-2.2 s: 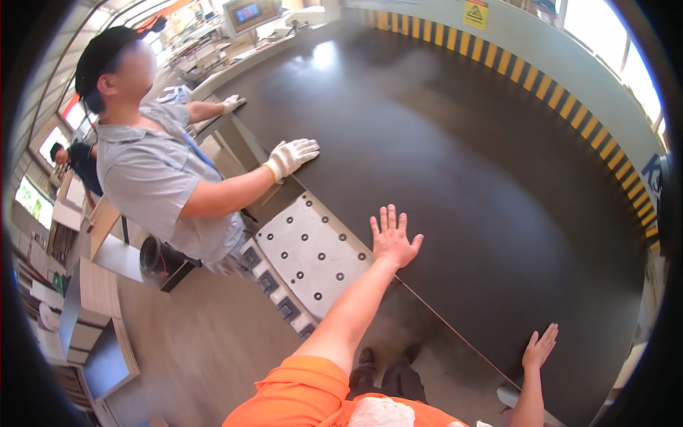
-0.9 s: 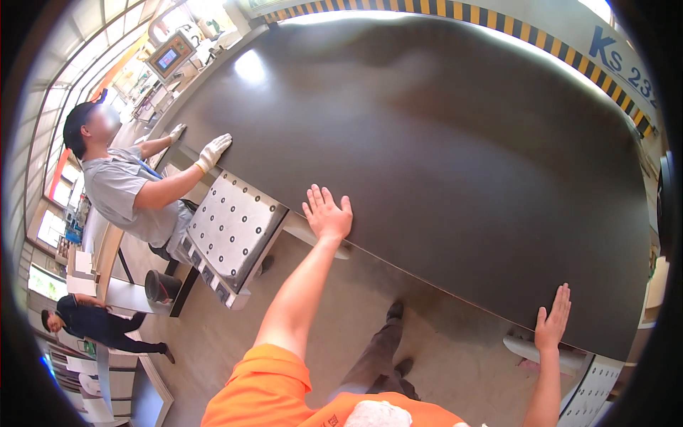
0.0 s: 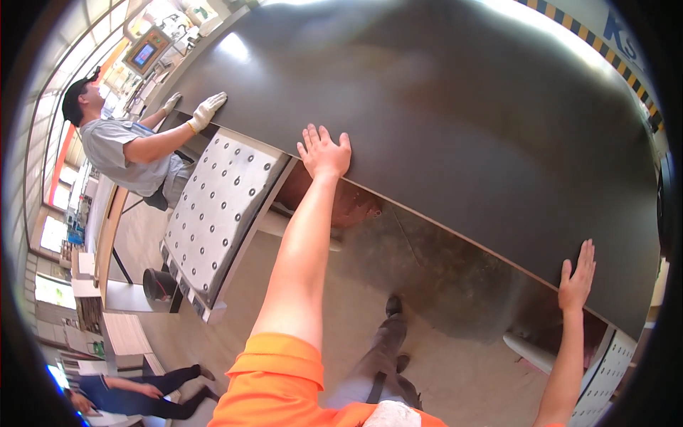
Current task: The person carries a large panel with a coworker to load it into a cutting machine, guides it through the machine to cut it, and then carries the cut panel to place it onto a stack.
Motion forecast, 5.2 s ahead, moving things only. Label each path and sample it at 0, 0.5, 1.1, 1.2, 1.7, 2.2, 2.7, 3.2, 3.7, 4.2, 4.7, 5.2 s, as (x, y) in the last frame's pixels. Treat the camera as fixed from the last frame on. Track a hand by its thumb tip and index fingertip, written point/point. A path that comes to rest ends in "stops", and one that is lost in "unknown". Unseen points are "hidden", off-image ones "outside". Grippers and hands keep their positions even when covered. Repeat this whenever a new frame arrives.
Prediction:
large dark laminated panel: (443, 112) (447, 68) (459, 59) (457, 56) (471, 53) (469, 53) (450, 33) (446, 20) (478, 31) (559, 80) (544, 99) (550, 72)
left hand: (344, 136)/(319, 127) (376, 90)/(353, 84) (393, 64)/(373, 58) (394, 59)/(375, 54) (403, 49)/(388, 49) (403, 46)/(391, 48) (410, 50)/(395, 48) (407, 55)/(392, 51) (401, 56)/(387, 52) (392, 47)/(378, 47) (388, 46)/(375, 46) (392, 56)/(378, 53)
right hand: (572, 261)/(588, 241) (583, 197)/(593, 180) (592, 162)/(597, 146) (591, 154)/(596, 139) (593, 138)/(596, 128) unknown

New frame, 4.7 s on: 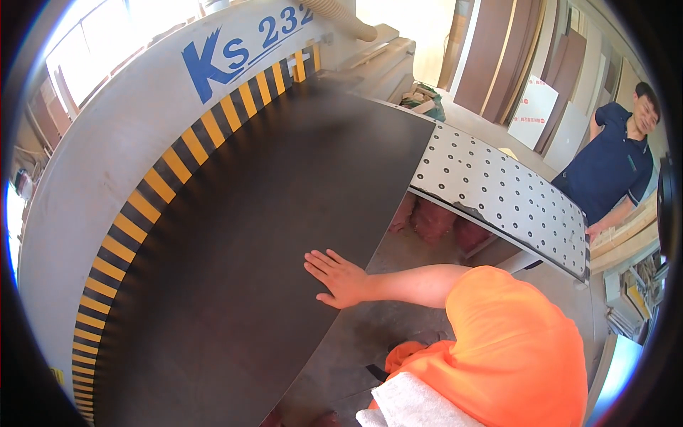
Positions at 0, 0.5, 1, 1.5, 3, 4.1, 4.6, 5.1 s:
large dark laminated panel: (256, 251) (239, 259) (178, 383) (160, 394) (155, 419) hidden (150, 397) (149, 398)
left hand: outside outside (231, 425)/outside outside (384, 422)/(382, 422) (392, 415)/(390, 415) stops

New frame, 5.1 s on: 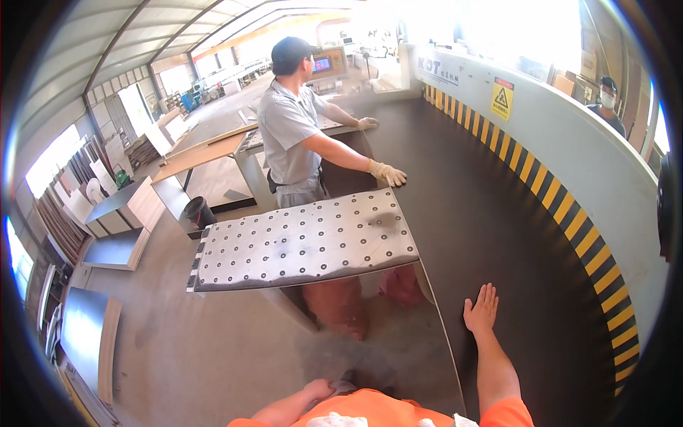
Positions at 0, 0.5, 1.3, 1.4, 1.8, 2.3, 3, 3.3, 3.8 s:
large dark laminated panel: (498, 232) (498, 230) (490, 224) (489, 224) (472, 208) (465, 220) (469, 212) (465, 212) (455, 207)
left hand: (337, 390)/(332, 382) (336, 387)/(334, 382) (329, 367)/(328, 362) (329, 360)/(328, 356) (318, 304)/(322, 299) (397, 260)/(404, 251) (431, 235)/(429, 219) (431, 234)/(429, 218) (418, 242)/(418, 225)

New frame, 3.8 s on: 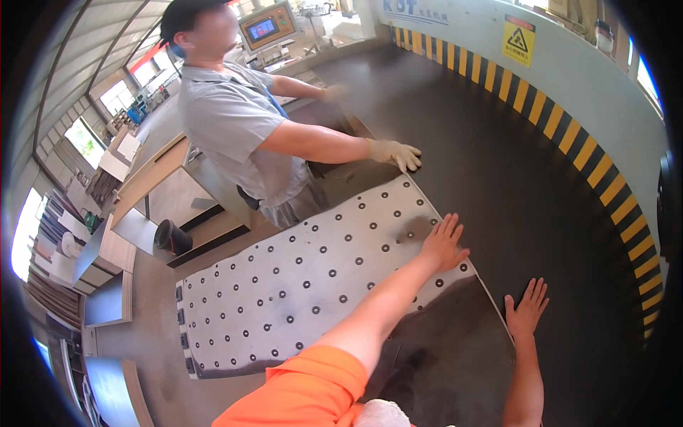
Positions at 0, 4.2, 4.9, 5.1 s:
large dark laminated panel: (502, 192) (614, 197) (578, 161) (570, 155)
right hand: (512, 298)/(537, 280) (577, 178)/(587, 176) (577, 179)/(588, 172) (575, 180)/(572, 181)

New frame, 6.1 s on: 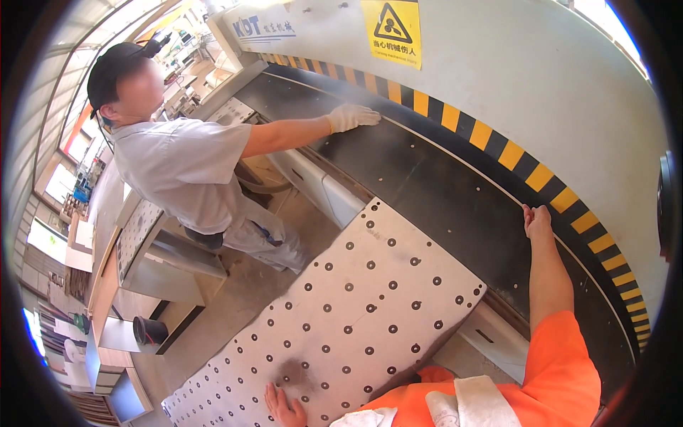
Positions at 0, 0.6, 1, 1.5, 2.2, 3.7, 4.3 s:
large dark laminated panel: (454, 144) (463, 155) (469, 157) (437, 131) hidden hidden hidden
right hand: (537, 209)/(529, 205) (539, 208)/(530, 205) (540, 208)/(531, 206) (537, 196)/(527, 195) (456, 337)/(454, 335) (454, 399)/(453, 398) (460, 399)/(460, 396)

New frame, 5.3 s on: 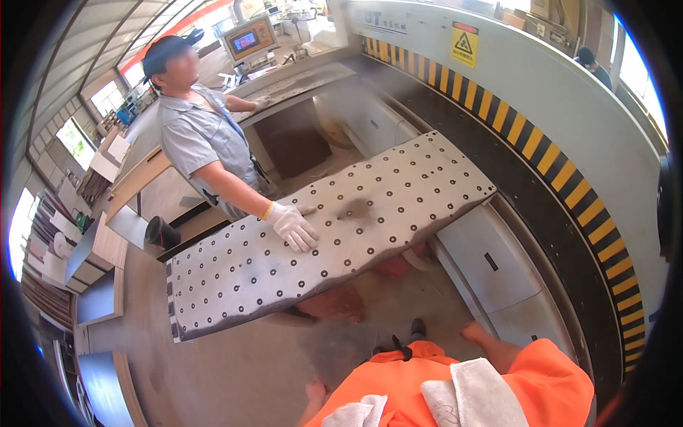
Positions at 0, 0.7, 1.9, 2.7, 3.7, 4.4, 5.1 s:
left hand: (319, 377)/(326, 385) (330, 378)/(328, 381) (343, 370)/(341, 372) (346, 393)/(346, 394) (344, 382)/(342, 384) (344, 388)/(343, 389) (340, 381)/(338, 382)
right hand: (460, 335)/(460, 333) (442, 331)/(441, 330) (454, 328)/(453, 327) (430, 304)/(425, 300) (439, 316)/(438, 317) (435, 327)/(436, 325) (450, 348)/(449, 348)

